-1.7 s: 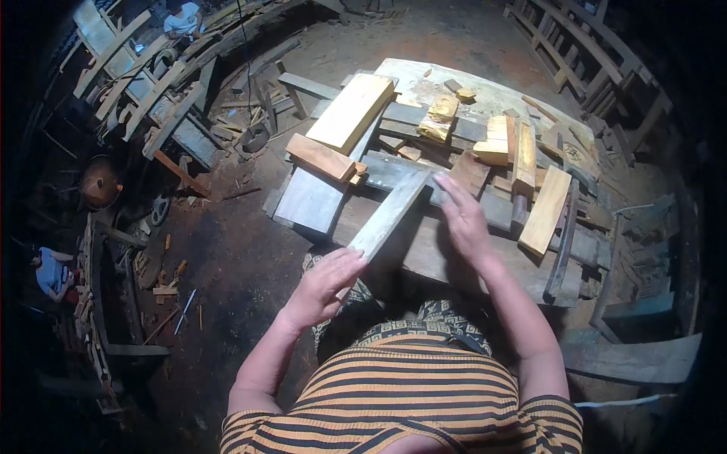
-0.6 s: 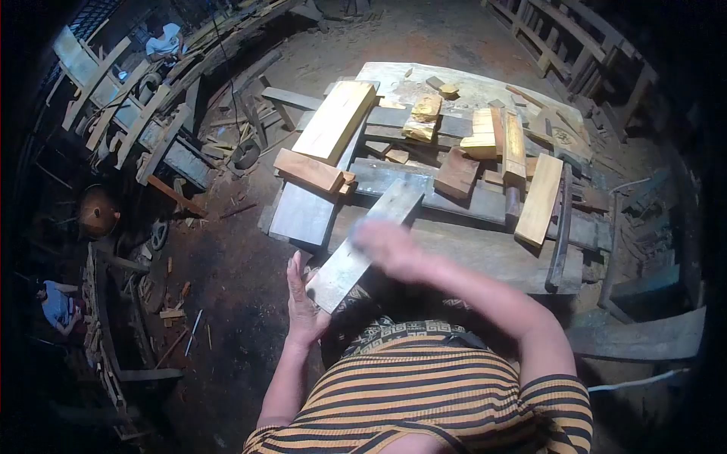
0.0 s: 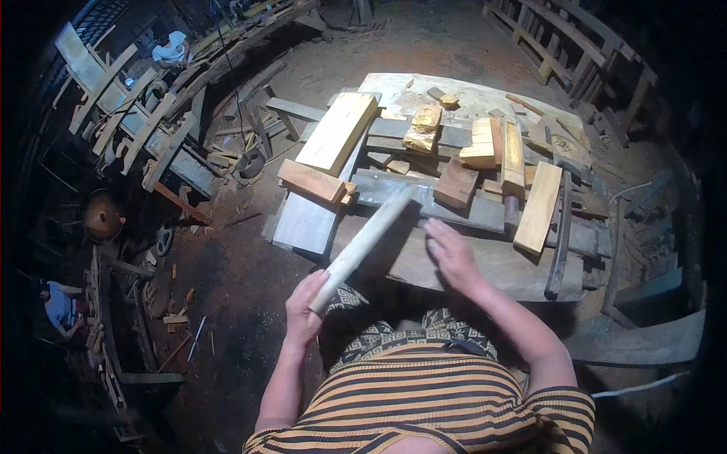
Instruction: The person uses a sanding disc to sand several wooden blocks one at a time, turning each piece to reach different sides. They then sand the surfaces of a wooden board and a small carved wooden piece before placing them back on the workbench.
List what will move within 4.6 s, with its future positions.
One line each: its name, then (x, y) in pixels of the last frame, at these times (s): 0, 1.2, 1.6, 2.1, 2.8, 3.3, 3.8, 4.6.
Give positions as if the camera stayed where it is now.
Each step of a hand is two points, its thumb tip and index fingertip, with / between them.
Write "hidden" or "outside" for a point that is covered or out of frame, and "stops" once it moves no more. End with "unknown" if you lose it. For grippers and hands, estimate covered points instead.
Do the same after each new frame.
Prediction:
long pale wooden board: (362, 246) (327, 138) stops
round grey sanding disc: (432, 229) (438, 264) (438, 267) (446, 244) (399, 245) (432, 206) (423, 190) (412, 202)
brown rectangular wooden block: (456, 183) (456, 183) (456, 183) (417, 230) (419, 229) (409, 240) (393, 225) (387, 229)
left hand: (331, 296)/(326, 275) (365, 193)/(343, 172) (474, 208)/(437, 166) (421, 264)/(379, 214) (416, 266)/(370, 227) (418, 267)/(373, 227) (399, 247)/(384, 223) (378, 231)/(383, 227)
right hand: (425, 253)/(418, 233) (432, 286)/(433, 264) (431, 290)/(436, 273) (449, 264)/(445, 246) (398, 271)/(386, 255) (419, 223)/(414, 208) (411, 212)/(406, 191) (410, 218)/(403, 204)

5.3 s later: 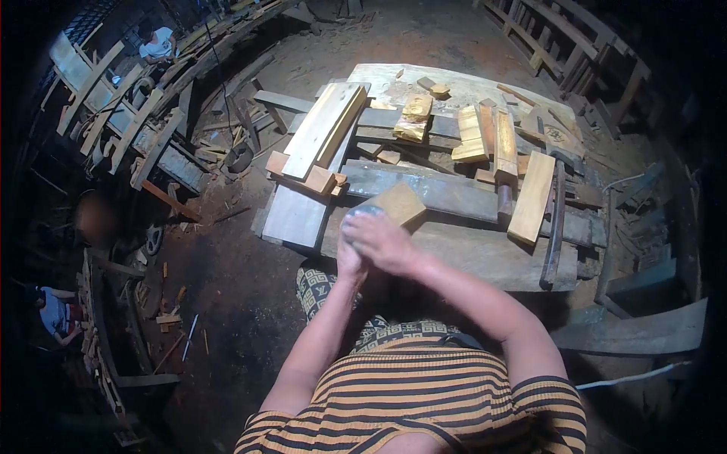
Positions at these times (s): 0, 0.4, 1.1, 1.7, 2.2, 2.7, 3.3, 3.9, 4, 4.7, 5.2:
round grey sanding disc: (363, 224) (417, 192) (421, 180) (462, 230) (462, 231) (463, 231) (464, 229) (450, 184) (443, 190) (398, 230) (452, 190)
brown rectangular wooden block: (393, 211) (381, 210) (381, 211) (363, 140) (366, 145) (370, 141) (367, 146) stops
wavy carved yellow wood piece: (413, 117) (413, 117) (413, 117) (413, 117) (413, 117) (413, 117) (416, 114) (416, 208) (406, 211) (417, 203) (397, 216)
left hand: (338, 227)/(353, 213) (354, 218)/(365, 215) (354, 218)/(368, 220) (360, 134)/(341, 136) (365, 148)/(338, 146) (385, 162)/(369, 167) (422, 137)/(398, 133) (399, 225)/(402, 213) (413, 237)/(396, 212) (407, 245)/(397, 226) (377, 217)/(383, 215)
right hand: (361, 233)/(353, 223) (399, 218)/(397, 196) (410, 204)/(406, 184) (451, 253)/(447, 234) (452, 253)/(449, 234) (452, 253)/(449, 234) (455, 251)/(451, 231) (445, 209)/(441, 187) (428, 212)/(425, 193) (394, 257)/(384, 239) (446, 198)/(442, 181)

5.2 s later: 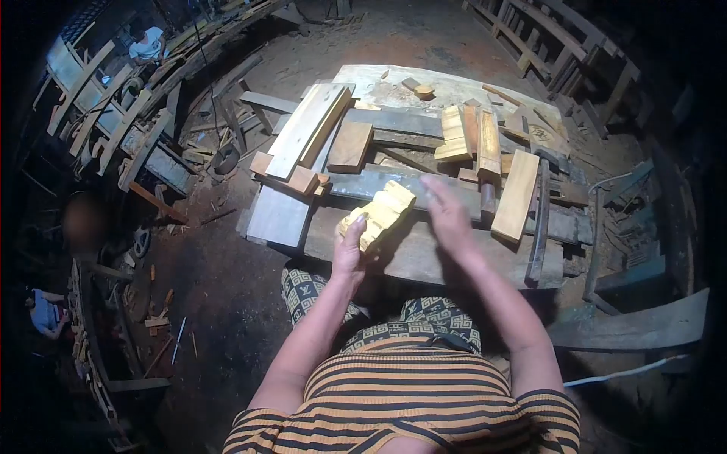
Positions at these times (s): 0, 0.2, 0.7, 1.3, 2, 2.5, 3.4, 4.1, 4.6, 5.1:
round grey sanding disc: (433, 188) (368, 244) (363, 246) (441, 189) (442, 227) (445, 227) (442, 229) (435, 233) stops
wavy carved yellow wood piece: (378, 215) (383, 213) (381, 213) (381, 218) (383, 106) stops
L-shaped yellow wooden block: (453, 135) (453, 135) (453, 135) (453, 135) (453, 135) (453, 135) (414, 168) (388, 211) (379, 207) (384, 219)
left hand: (359, 216)/(365, 214) (341, 219)/(370, 220) (334, 218)/(364, 219) (339, 213)/(361, 220) (392, 104)/(383, 112) (443, 129)/(420, 138) (418, 193)/(401, 165) (394, 248)/(370, 205) (386, 239)/(359, 202) (378, 238)/(365, 216)
right hand: (427, 196)/(424, 180) (372, 262)/(361, 244) (365, 272)/(350, 253) (436, 205)/(434, 186) (433, 249)/(428, 232) (435, 249)/(431, 230) (429, 254)/(427, 232) stops

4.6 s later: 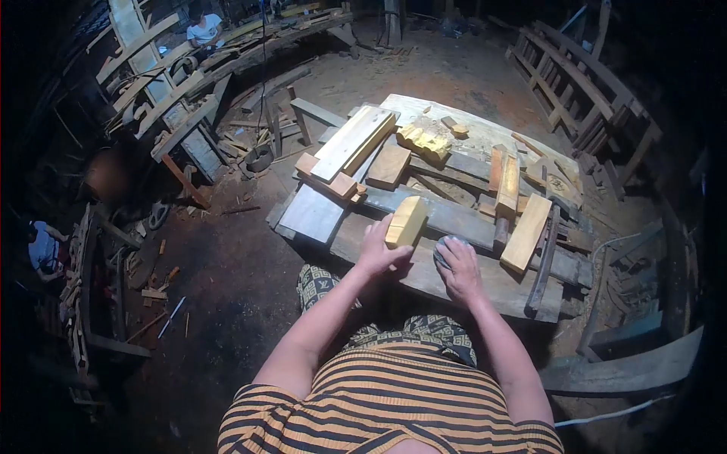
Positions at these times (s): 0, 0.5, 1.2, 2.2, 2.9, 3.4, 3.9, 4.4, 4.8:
round grey sanding disc: (451, 251) (449, 251) (446, 253) (446, 251) (449, 248) (397, 252) (392, 252) (378, 259) (404, 225)
L-shaped yellow wooden block: (407, 221) (410, 232) (410, 233) (411, 236) (412, 237) (411, 234) (413, 233) (413, 234) (407, 231)
left hand: (408, 249)/(390, 213) (403, 245)/(394, 226) (402, 247)/(393, 230) (406, 256)/(394, 235) (403, 260)/(393, 234) (394, 255)/(390, 235) (402, 254)/(392, 235) (400, 249)/(391, 236) (403, 249)/(386, 233)
right hand: (440, 266)/(440, 247) (440, 267)/(441, 247) (439, 267)/(440, 246) (440, 266)/(441, 246) (442, 262)/(441, 244) (389, 275)/(382, 256) (390, 270)/(380, 249) (379, 280)/(366, 262) (411, 240)/(404, 220)

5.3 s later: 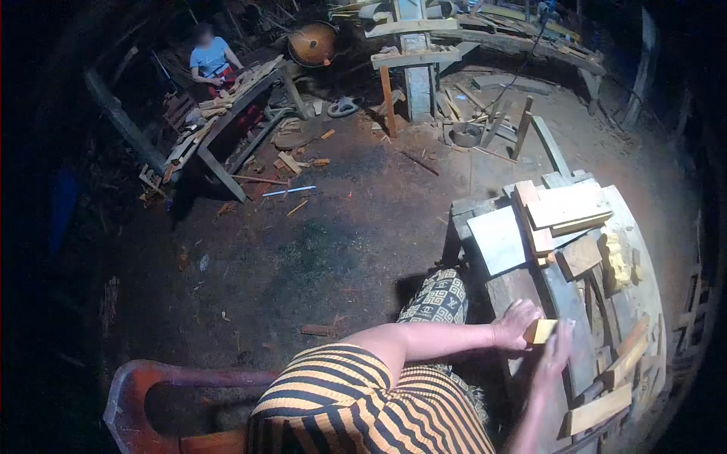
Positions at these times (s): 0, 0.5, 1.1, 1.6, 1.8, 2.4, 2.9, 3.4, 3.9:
round grey sanding disc: (560, 337) (556, 334) (533, 331) (543, 335) (563, 339) (529, 340) (527, 346) (555, 334) (558, 353)
L-shaped yellow wooden block: (545, 331) (542, 333) (554, 332) (560, 332) (546, 333) (554, 333) (552, 333) (565, 334) (549, 338)
right hand: (555, 337)/(563, 321) (552, 336)/(557, 318) (518, 348)/(523, 326) (533, 349)/(540, 329) (558, 341)/(564, 324) (521, 354)/(528, 333) (512, 362)/(519, 341) (542, 348)/(549, 331) (543, 364)/(557, 344)

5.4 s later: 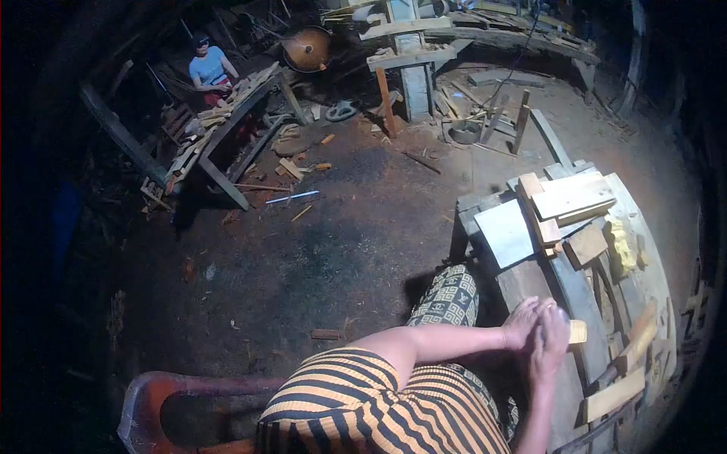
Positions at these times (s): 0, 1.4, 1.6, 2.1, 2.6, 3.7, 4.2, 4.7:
round grey sanding disc: (550, 322) (578, 318) (569, 328) (581, 333) (580, 326) (577, 335) (590, 337) (584, 337)
L-shaped yellow wooden block: (573, 331) (549, 327) (553, 324) stops
right hand: (541, 329)/(547, 310) (564, 322)/(571, 307) (556, 331)/(558, 321) (563, 341)/(572, 323) (566, 331)/(577, 317) (558, 344)/(570, 328) (583, 336)/(589, 324) (568, 338)/(578, 323)

